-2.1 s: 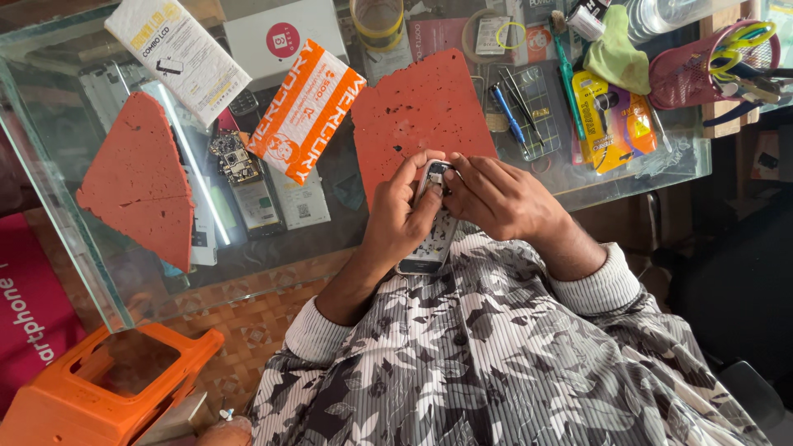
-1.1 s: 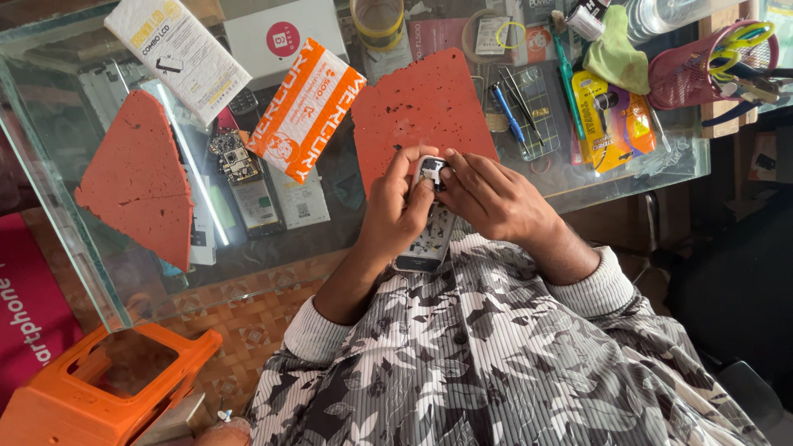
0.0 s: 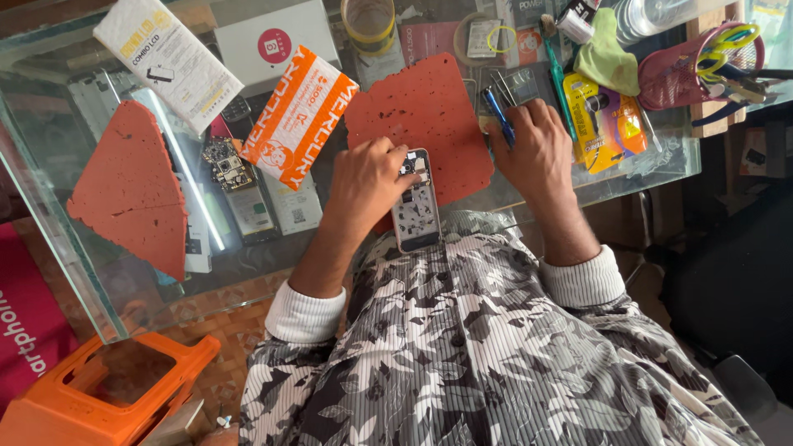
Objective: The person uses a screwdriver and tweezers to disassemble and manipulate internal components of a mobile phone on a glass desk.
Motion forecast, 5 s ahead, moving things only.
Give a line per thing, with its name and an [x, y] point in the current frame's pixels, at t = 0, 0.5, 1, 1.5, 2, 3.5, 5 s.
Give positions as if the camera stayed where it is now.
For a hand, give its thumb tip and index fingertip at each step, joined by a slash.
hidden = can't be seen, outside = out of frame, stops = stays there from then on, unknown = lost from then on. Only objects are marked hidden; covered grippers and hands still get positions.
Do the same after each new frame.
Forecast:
opened smartphone: [415, 201] [429, 164] [428, 165] [428, 171] [427, 168] stops
blue precision screwdriver: [498, 114] [492, 125] [452, 147] [446, 168] [454, 166] [438, 193] [451, 180]
left hand: [419, 179]/[400, 158] [408, 153]/[391, 129] [409, 155]/[401, 134] [408, 150]/[388, 156] [380, 179]/[411, 142] [382, 162]/[400, 147] [399, 166]/[402, 141]
right hand: [492, 126]/[506, 116] [494, 136]/[485, 129] [446, 155]/[459, 125] [432, 169]/[434, 166] [438, 167]/[440, 165] [421, 199]/[427, 192] [437, 171]/[447, 175]

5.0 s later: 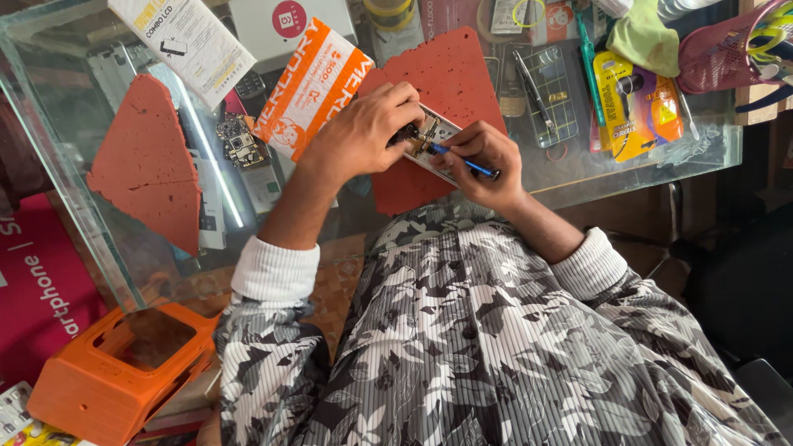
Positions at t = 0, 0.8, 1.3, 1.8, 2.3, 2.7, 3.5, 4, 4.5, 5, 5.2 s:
opened smartphone: [440, 145] [433, 154] [442, 163] [450, 200] [453, 199] [446, 192] [433, 187] [429, 174] [439, 161] stops
blue precision screwdriver: [463, 161] [501, 89] [517, 86] stops
small black motherboard cover plate: hidden hidden [446, 126] [450, 143] [457, 156] [454, 136] [448, 89] stops
left hand: [410, 147]/[414, 120] [406, 130]/[412, 115] [441, 144]/[420, 93] [420, 152]/[456, 126] [417, 162]/[456, 134] [403, 152]/[447, 126] [383, 150]/[438, 125] [387, 142]/[430, 122] [409, 141]/[382, 106] [401, 146]/[381, 99] [407, 150]/[375, 98]
right hand: [450, 153]/[460, 157] [483, 125]/[491, 88] [459, 145]/[453, 119] [452, 161]/[445, 147] [469, 165]/[473, 170] [475, 188]/[488, 188] [493, 116]/[485, 106] [449, 183]/[430, 166] [460, 184]/[444, 139] [465, 163]/[459, 145] [459, 159]/[452, 152]

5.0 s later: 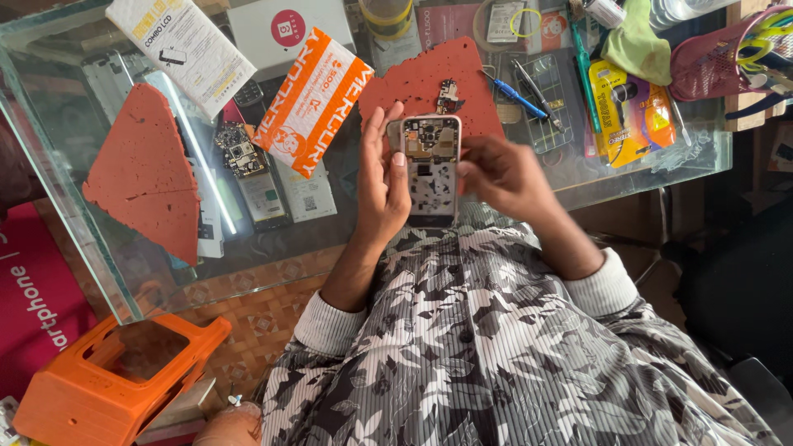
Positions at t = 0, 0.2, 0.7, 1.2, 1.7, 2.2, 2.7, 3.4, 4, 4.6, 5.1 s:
opened smartphone: [431, 171] [434, 169] [430, 165] [377, 170] [387, 176] [403, 178] [435, 201] [439, 211] [438, 213] [436, 209] [424, 193]
left hand: [399, 154]/[379, 108] [404, 159]/[373, 108] [386, 151]/[442, 128] [318, 154]/[397, 130] [327, 154]/[408, 146] [349, 152]/[424, 132] [433, 196]/[440, 136] [439, 211]/[439, 140] [437, 215]/[434, 143] [436, 214]/[431, 141] [427, 193]/[418, 121]
right hand: [463, 170]/[456, 153] [457, 166]/[449, 159] [453, 161]/[448, 125] [491, 134]/[489, 127] [472, 151]/[470, 143] [466, 158]/[466, 150] [475, 142]/[478, 137] [469, 146]/[476, 136] [467, 146]/[473, 138] [462, 155]/[472, 138] [477, 141]/[475, 138]

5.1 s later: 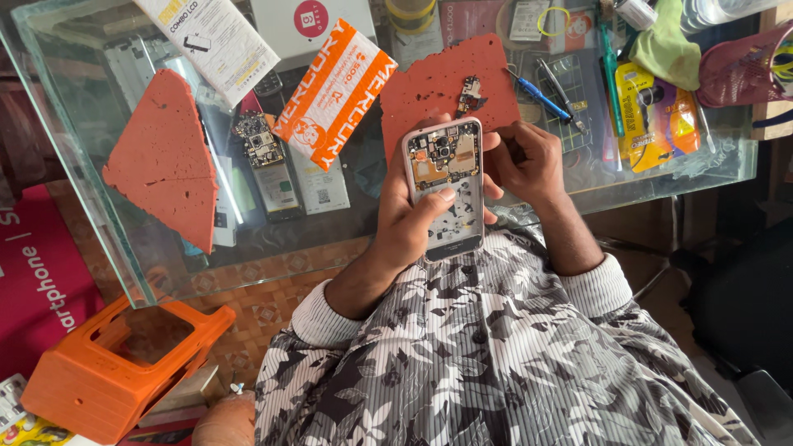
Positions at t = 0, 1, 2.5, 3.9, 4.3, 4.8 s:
opened smartphone: [445, 188] [409, 163] [440, 157] stops
blue precision screwdriver: [540, 98] [543, 113] [506, 123] [537, 97] [528, 123] [515, 125]
left hand: [449, 189]/[444, 116] [411, 200]/[368, 142] [465, 183]/[444, 131] [464, 192]/[448, 142] [456, 200]/[416, 117] [427, 197]/[397, 126]
right hand: [497, 140]/[495, 137] [547, 124]/[555, 119] [498, 136]/[536, 115] [525, 108]/[579, 75] [515, 134]/[558, 114] [504, 137]/[542, 119]

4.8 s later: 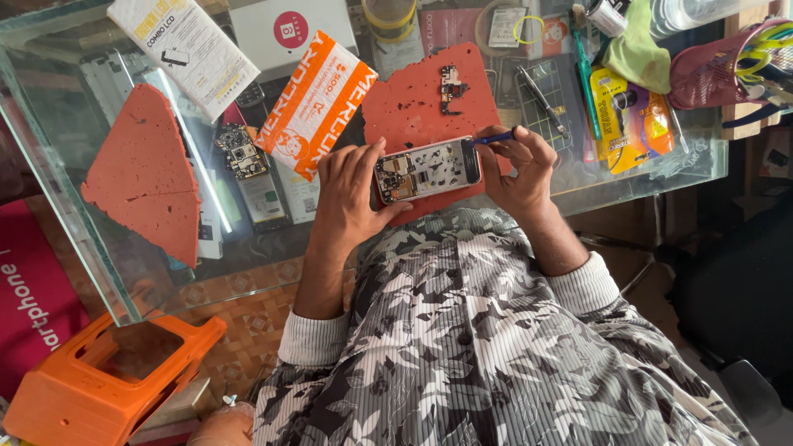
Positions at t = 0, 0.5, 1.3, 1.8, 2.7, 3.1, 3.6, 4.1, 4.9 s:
opened smartphone: [428, 171] [427, 172] [425, 174] [430, 178] [442, 169] [417, 161] [387, 173] stops
blue precision screwdriver: [493, 138] [480, 144] [479, 140] [479, 140] [470, 135] [466, 133] [436, 144] [429, 142] [479, 98]
left hand: [412, 209]/[379, 142] [413, 210]/[380, 142] [413, 208]/[378, 144] [416, 206]/[384, 146] [433, 194]/[408, 132] [404, 186]/[375, 125] [377, 203]/[343, 145] stops
right hand: [484, 148]/[518, 131] [462, 153]/[487, 140] [465, 145]/[489, 126] [478, 147]/[491, 123] [486, 152]/[490, 136] [466, 139]/[477, 125] [417, 143]/[446, 131] [431, 149]/[443, 132] [488, 115]/[488, 83]

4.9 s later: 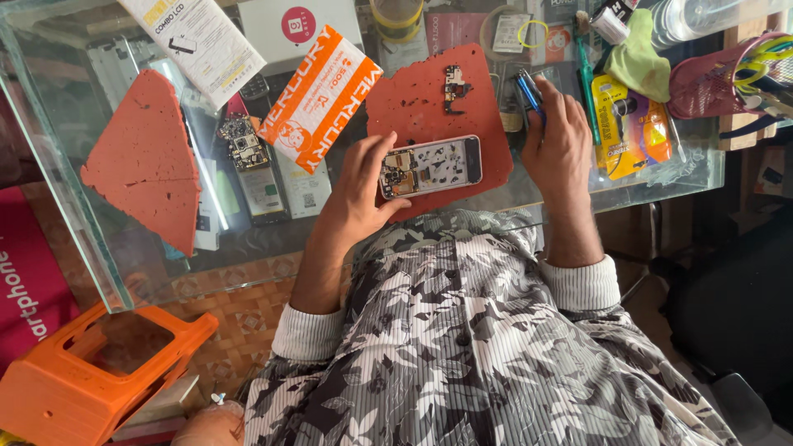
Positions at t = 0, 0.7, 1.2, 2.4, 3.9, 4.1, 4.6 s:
blue precision screwdriver: [529, 94] [459, 167] [469, 178] [486, 132] [472, 135] stops
left hand: [411, 203]/[390, 135] [389, 183]/[382, 127] [414, 163]/[397, 113] [421, 165]/[405, 116] [423, 167]/[404, 115] [419, 165]/[393, 111] [419, 161]/[414, 131]
right hand: [536, 112]/[541, 78] [447, 196]/[457, 136] [470, 193]/[467, 178] [469, 142]/[508, 130] [467, 143]/[495, 133] [448, 142]/[485, 118] [472, 140]/[489, 128]

